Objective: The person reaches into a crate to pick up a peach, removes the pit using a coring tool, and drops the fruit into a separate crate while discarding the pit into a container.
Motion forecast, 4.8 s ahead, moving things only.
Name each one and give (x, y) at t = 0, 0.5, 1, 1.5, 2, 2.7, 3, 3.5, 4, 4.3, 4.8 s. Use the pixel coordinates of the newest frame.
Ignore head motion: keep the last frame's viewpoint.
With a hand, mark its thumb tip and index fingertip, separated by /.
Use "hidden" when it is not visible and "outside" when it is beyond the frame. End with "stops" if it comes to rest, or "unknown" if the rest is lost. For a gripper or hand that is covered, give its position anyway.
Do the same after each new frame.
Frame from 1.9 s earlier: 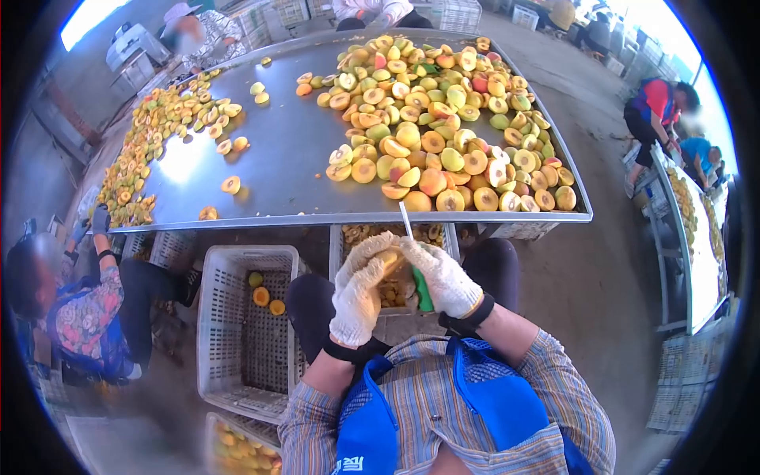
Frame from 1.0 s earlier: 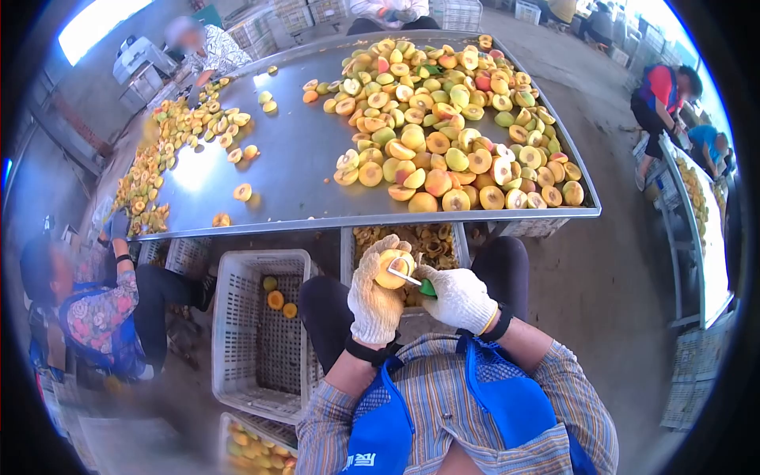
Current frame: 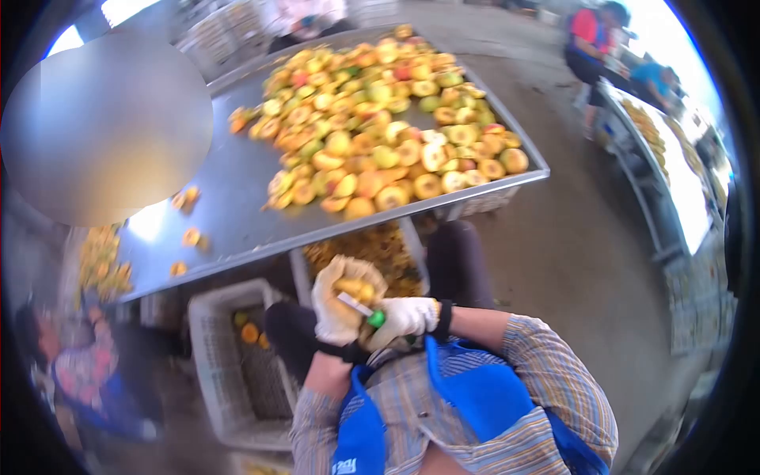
green-handled coring tool: (366, 312) (371, 285) (378, 273) (373, 271) (365, 284) (373, 296) (369, 301) (368, 297) (355, 291) (368, 285) (373, 287)
yellow peach half: (354, 292) (300, 306) (254, 317) stops
yellow peach half: (334, 203) (334, 203) (338, 205) (307, 236) (334, 278) (352, 286) (342, 288) (346, 286) (292, 282) hidden hidden
yellow peach half: (359, 209) (359, 209) (359, 209) (359, 209) (359, 209) (359, 209) (359, 209) (359, 209) (359, 209) (359, 209) (333, 230)
left hand: (333, 262)/(359, 274) (271, 259)/(252, 250) (343, 208)/(323, 204) (279, 226)/(306, 216) (300, 264)/(328, 250) (320, 261)/(349, 265) (304, 256)/(343, 268) (329, 247)/(355, 268) (255, 267)/(283, 264) (292, 236)/(276, 232) (365, 205)/(344, 191)
right hand: (373, 346)/(370, 345) (380, 300)/(387, 298) (383, 289)/(392, 284) (372, 289)/(369, 271) (367, 298)/(363, 274) (375, 302)/(372, 292) (364, 327)/(364, 324) (377, 304)/(381, 300) (359, 313)/(363, 310) (380, 288)/(381, 284) (384, 289)/(383, 281)

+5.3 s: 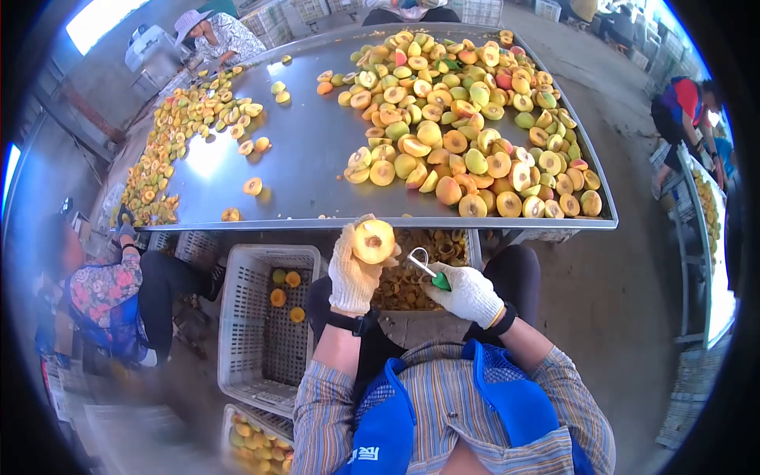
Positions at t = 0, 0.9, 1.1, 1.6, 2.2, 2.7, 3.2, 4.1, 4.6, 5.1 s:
green-handled coring tool: (431, 273) (432, 289) (433, 291) (427, 299) (426, 306) (421, 296) (431, 278) (425, 284) (415, 280) (413, 281)
yellow peach half: (373, 241) (416, 273) (419, 277) (418, 277) (420, 290) (397, 248) hidden hidden hidden hidden
left hand: (344, 229)/(374, 220) (396, 269)/(411, 248) (399, 270)/(416, 252) (389, 238)/(423, 254) (414, 245)/(430, 278) (359, 220)/(396, 231) (297, 237)/(282, 237) (409, 142)/(399, 139) (427, 161)/(415, 146) (429, 161)/(416, 146)
right hand: (429, 290)/(431, 272) (427, 304)/(429, 294) (439, 302)/(441, 296) (426, 318)/(433, 316) (422, 344)/(413, 337) (422, 328)/(420, 325) (443, 290)/(449, 288) (430, 291)/(431, 289) stops

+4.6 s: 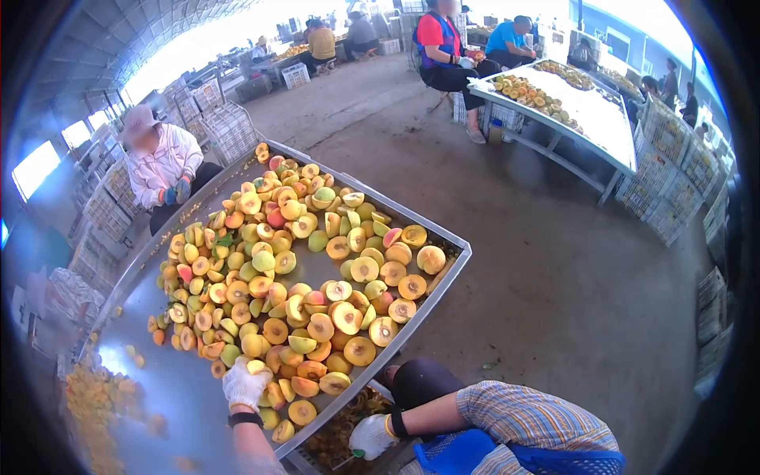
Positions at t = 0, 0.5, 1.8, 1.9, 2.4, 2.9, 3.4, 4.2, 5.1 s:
green-handled coring tool: (350, 457) (350, 458) (359, 473) (364, 473) outside (373, 473) outside (363, 463) outside
yellow peach half: (255, 368) (256, 369) outside (325, 474) (343, 473) (353, 473) (353, 474) hidden outside
yellow peach half: (283, 431) (283, 431) (283, 431) (283, 431) (283, 431) (283, 431) (283, 431) (283, 431) outside
left hand: (268, 373)/(250, 365) (269, 372)/(250, 365) outside outside/(303, 471) outside/(318, 470) outside/(330, 472) outside/(340, 474) (251, 474)/outside outside/(289, 468)
right hand: (370, 456)/(366, 449) (370, 456)/(366, 450) outside/(363, 468) outside/(358, 468) outside/(366, 468) outside/(380, 471) outside (379, 467)/(379, 457) outside

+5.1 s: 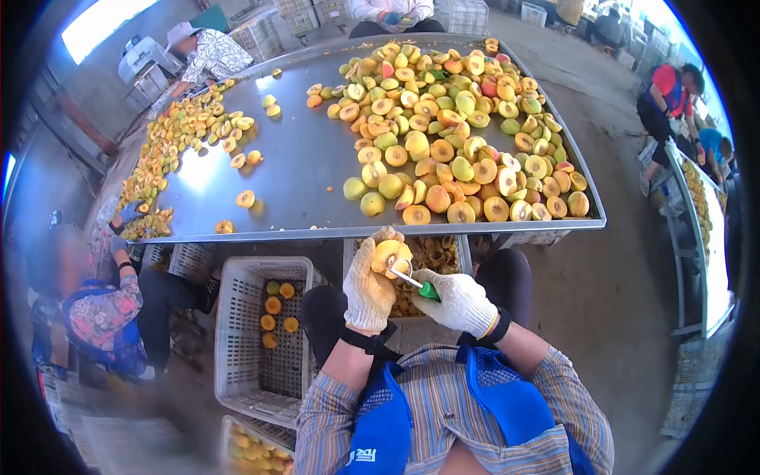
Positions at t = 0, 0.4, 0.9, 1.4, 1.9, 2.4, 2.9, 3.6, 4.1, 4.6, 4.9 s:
green-handled coring tool: (417, 284) (420, 291) (424, 296) (425, 295) (422, 302) (425, 293) (426, 296) (424, 312) (407, 298) (414, 288) (422, 269)
yellow peach half: (392, 258) (398, 279) (411, 288) (410, 289) (413, 297) (410, 289) (410, 294) (422, 293) (358, 259) (335, 290) (320, 311)
left hand: (363, 244)/(390, 233) (376, 262)/(398, 252) (390, 262)/(408, 260) (383, 264)/(408, 262) (397, 271)/(411, 269) (390, 262)/(411, 261) (391, 265)/(411, 264) (414, 266)/(428, 269) (334, 239)/(353, 238) (385, 211)/(370, 191) (378, 195)/(373, 188)
right hand: (416, 299)/(415, 278) (421, 306)/(423, 282) (428, 304)/(430, 299) (432, 305)/(428, 293) (426, 314)/(430, 309) (432, 303)/(429, 291) (430, 300)/(434, 296) (413, 346)/(413, 343) (416, 308)/(418, 303) (422, 292)/(430, 289) (425, 280)/(426, 267)

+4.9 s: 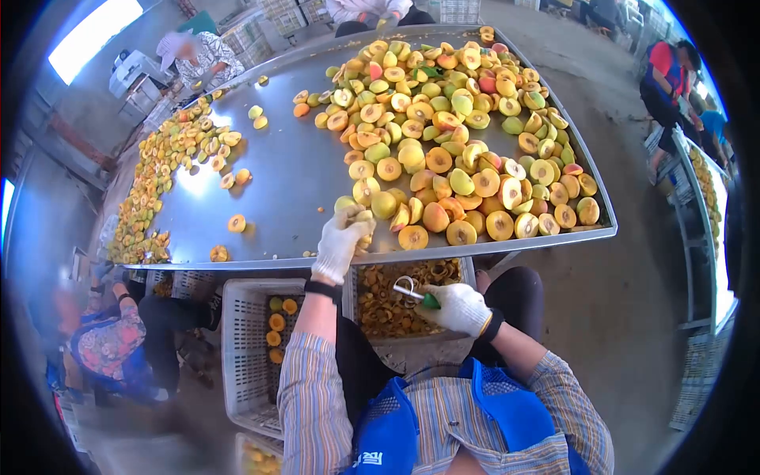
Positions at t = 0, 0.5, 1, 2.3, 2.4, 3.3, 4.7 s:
green-handled coring tool: (419, 297) (414, 320) (417, 328) (423, 339) (424, 340) (468, 299) (431, 332)
yellow peach half: (312, 335) (291, 364) stops
yellow-green peach half: (362, 222) (391, 308) (396, 329) (414, 344) (417, 345) (401, 317) (393, 312)
left hand: (369, 221)/(364, 211) (357, 298)/(389, 278) (358, 306)/(397, 303) (414, 309)/(429, 314) (417, 309)/(430, 322) (401, 307)/(413, 298) (364, 305)/(389, 285)
right hand: (422, 309)/(425, 293) (413, 336)/(417, 312) (424, 337)/(427, 332) (432, 364)/(437, 358) (438, 366)/(436, 356) (470, 323)/(471, 318) (427, 346)/(428, 322)

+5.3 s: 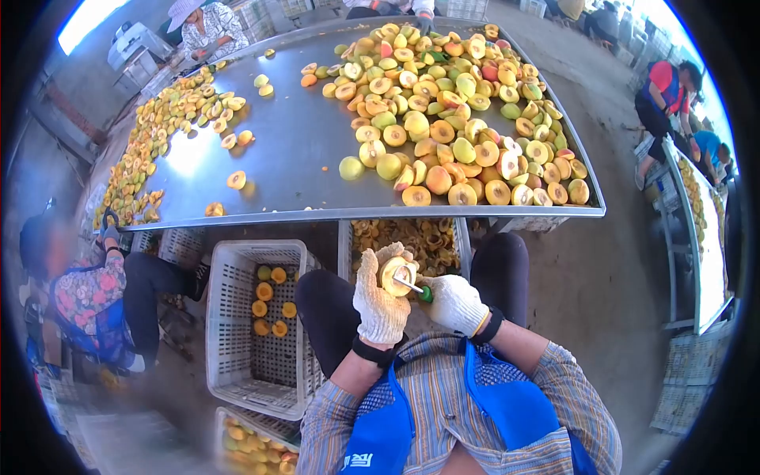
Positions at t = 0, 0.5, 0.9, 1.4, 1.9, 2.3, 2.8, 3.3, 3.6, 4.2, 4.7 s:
green-handled coring tool: (416, 289) (421, 292) (417, 290) (412, 289) (419, 259) (413, 267) (415, 256) (420, 274) (420, 277) (415, 283) (419, 294)
yellow-green peach half: (398, 275) (407, 277) (408, 268) (403, 272) (343, 274) (304, 275) (265, 275) stops
yellow-green peach half: (350, 167) (350, 167) (350, 167) (350, 167) (350, 167) (353, 166) (365, 226) (392, 262) (394, 263) (399, 268) (410, 278)
left hand: (367, 255)/(397, 250) (385, 245)/(412, 253) (387, 225)/(417, 245) (395, 229)/(413, 260) (297, 248)/(278, 242) (363, 180)/(353, 156) (342, 208)/(374, 204) (364, 243)/(396, 230) (367, 245)/(395, 233) (372, 237)/(406, 243) (404, 229)/(424, 259)
right hand: (414, 304)/(417, 288) (429, 305)/(423, 295) (422, 305)/(423, 305) (414, 312)/(417, 312) (423, 279)/(431, 275) (418, 281)/(425, 278) (413, 271)/(410, 252) (421, 291)/(427, 271) (420, 295)/(427, 277) (417, 299)/(422, 295) (422, 318)/(430, 314)

